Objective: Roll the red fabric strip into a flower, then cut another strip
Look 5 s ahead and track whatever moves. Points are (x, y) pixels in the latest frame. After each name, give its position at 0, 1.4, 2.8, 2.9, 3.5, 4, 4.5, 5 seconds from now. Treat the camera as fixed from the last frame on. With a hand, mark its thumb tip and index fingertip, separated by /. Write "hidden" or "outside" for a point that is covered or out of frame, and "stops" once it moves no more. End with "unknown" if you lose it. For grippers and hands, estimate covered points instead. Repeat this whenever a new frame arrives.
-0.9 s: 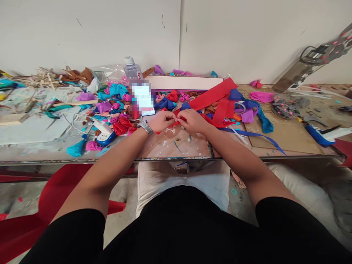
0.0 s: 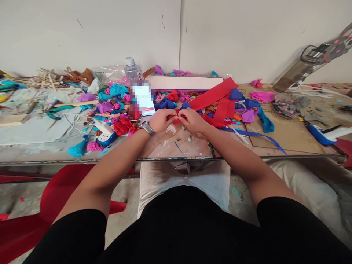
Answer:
left hand: (178, 118)/(176, 119) (175, 121)/(175, 122) (170, 119)/(173, 121) (171, 121)/(173, 122) (177, 123)/(176, 127) (177, 123)/(177, 125) (179, 119)/(177, 122) (180, 120)/(177, 123)

